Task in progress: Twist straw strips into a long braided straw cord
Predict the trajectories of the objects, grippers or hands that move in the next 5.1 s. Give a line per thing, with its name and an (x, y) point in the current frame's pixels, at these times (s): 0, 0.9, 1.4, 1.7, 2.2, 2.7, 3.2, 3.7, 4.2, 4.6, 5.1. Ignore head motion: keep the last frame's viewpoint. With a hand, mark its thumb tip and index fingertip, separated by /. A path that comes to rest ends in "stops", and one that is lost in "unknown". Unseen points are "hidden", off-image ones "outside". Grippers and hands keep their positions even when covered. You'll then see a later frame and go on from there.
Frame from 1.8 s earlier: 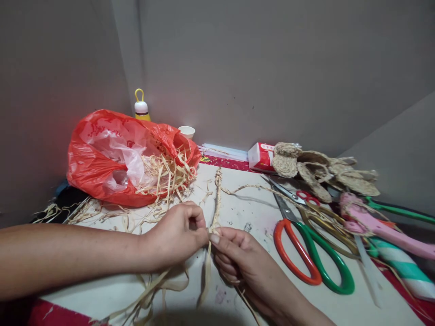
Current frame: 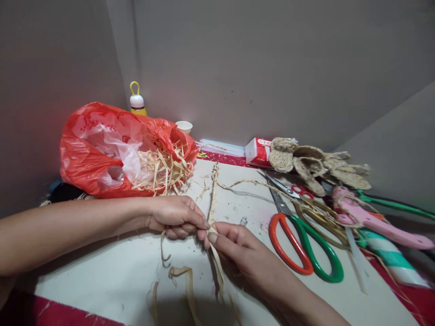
left hand: (216, 229)/(205, 241) (214, 233)/(201, 241) (223, 234)/(212, 249) (219, 235)/(213, 247) (221, 232)/(211, 245) (207, 235)/(195, 243) (208, 247)/(203, 267) (214, 253)/(219, 257) (211, 228)/(206, 237) (205, 231)/(204, 246) (214, 239)/(208, 251)
right hand: (205, 230)/(207, 248) (206, 251)/(211, 272) (209, 258)/(205, 254) unknown

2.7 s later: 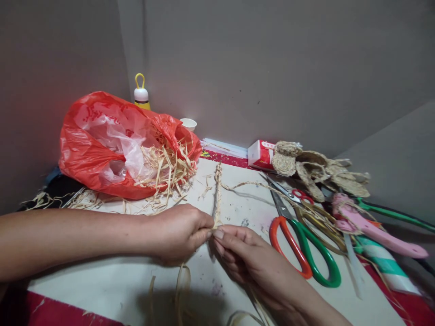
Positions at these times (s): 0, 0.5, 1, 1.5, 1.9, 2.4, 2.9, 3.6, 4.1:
left hand: (211, 236)/(198, 244) (211, 248)/(207, 268) (219, 254)/(223, 258) (215, 229)/(210, 238) (208, 232)/(207, 247) (219, 241)/(212, 252) (211, 239)/(207, 254) (226, 239)/(220, 254) (224, 234)/(212, 246)
right hand: (212, 229)/(225, 253) (208, 229)/(220, 258) (207, 232)/(212, 258) (210, 231)/(212, 251) (213, 236)/(215, 254) (212, 242)/(210, 258) (216, 245)/(226, 267) (207, 262)/(203, 267) (244, 261)/(256, 298)

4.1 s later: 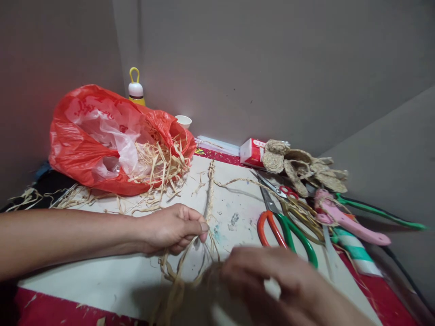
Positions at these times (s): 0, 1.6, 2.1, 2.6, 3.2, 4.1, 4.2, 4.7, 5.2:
braided straw cord: (210, 197) (209, 200) (208, 200) (205, 202) (202, 204) (210, 196) (209, 196) (207, 195) (204, 198)
right hand: (231, 250)/(241, 283) outside unknown

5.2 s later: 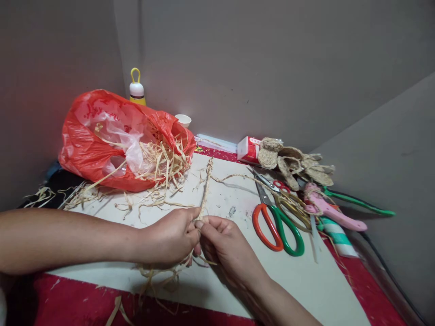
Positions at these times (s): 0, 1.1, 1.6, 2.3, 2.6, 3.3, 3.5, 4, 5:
braided straw cord: (206, 192) (208, 193) (223, 190) (226, 188) (226, 187) (220, 188) (221, 188) (220, 189) (215, 191)
thin straw strip: hidden hidden (172, 218) (171, 230) (170, 241) (145, 233) (151, 243) (156, 251) (155, 241)
left hand: (205, 239)/(208, 234) (198, 209)/(189, 218) (179, 170)/(169, 176) (174, 230)/(177, 236) (205, 223)/(199, 225) (210, 199)/(204, 207) (216, 208)/(209, 218) (214, 215)/(215, 221) (224, 223)/(212, 234)
right hand: (196, 218)/(201, 244) (206, 222)/(210, 236) (235, 220)/(236, 229) (239, 218)/(238, 227) (236, 217)/(237, 227) (226, 219)/(228, 230) (224, 218)/(225, 230) (225, 219)/(224, 230) (211, 226)/(212, 237)

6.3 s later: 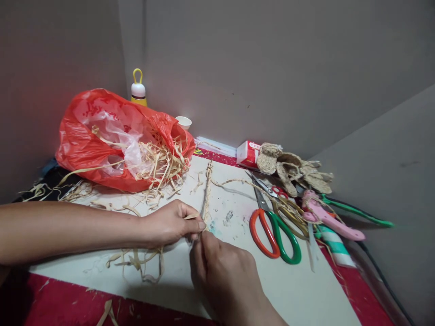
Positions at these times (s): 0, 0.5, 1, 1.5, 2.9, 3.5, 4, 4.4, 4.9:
left hand: (210, 227)/(199, 238) (210, 231)/(203, 241) (213, 228)/(200, 238) (207, 230)/(191, 234) (197, 226)/(200, 221) (196, 230)/(192, 228) (198, 231)/(198, 231) (197, 240)/(196, 230) (194, 220)/(198, 221)
right hand: (202, 240)/(202, 249) (191, 273)/(185, 280) (205, 215)/(205, 238) (202, 222)/(214, 243) (202, 221)/(202, 239) (199, 223)/(201, 243) (196, 222)/(199, 247) (193, 223)/(203, 248) (198, 223)/(202, 241)

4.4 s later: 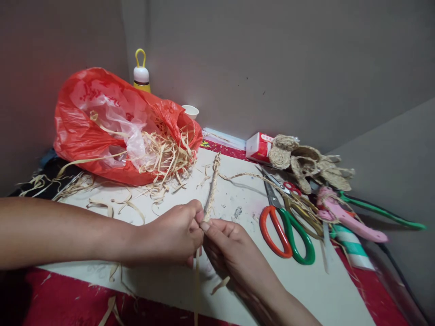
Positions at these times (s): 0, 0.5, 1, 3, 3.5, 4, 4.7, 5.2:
left hand: (204, 238)/(204, 227) (202, 216)/(206, 218) (204, 224)/(201, 237) (218, 232)/(210, 244) (220, 230)/(211, 245) (214, 232)/(203, 241) unknown
right hand: (201, 220)/(212, 247) (206, 220)/(210, 239) (208, 224)/(212, 243) unknown

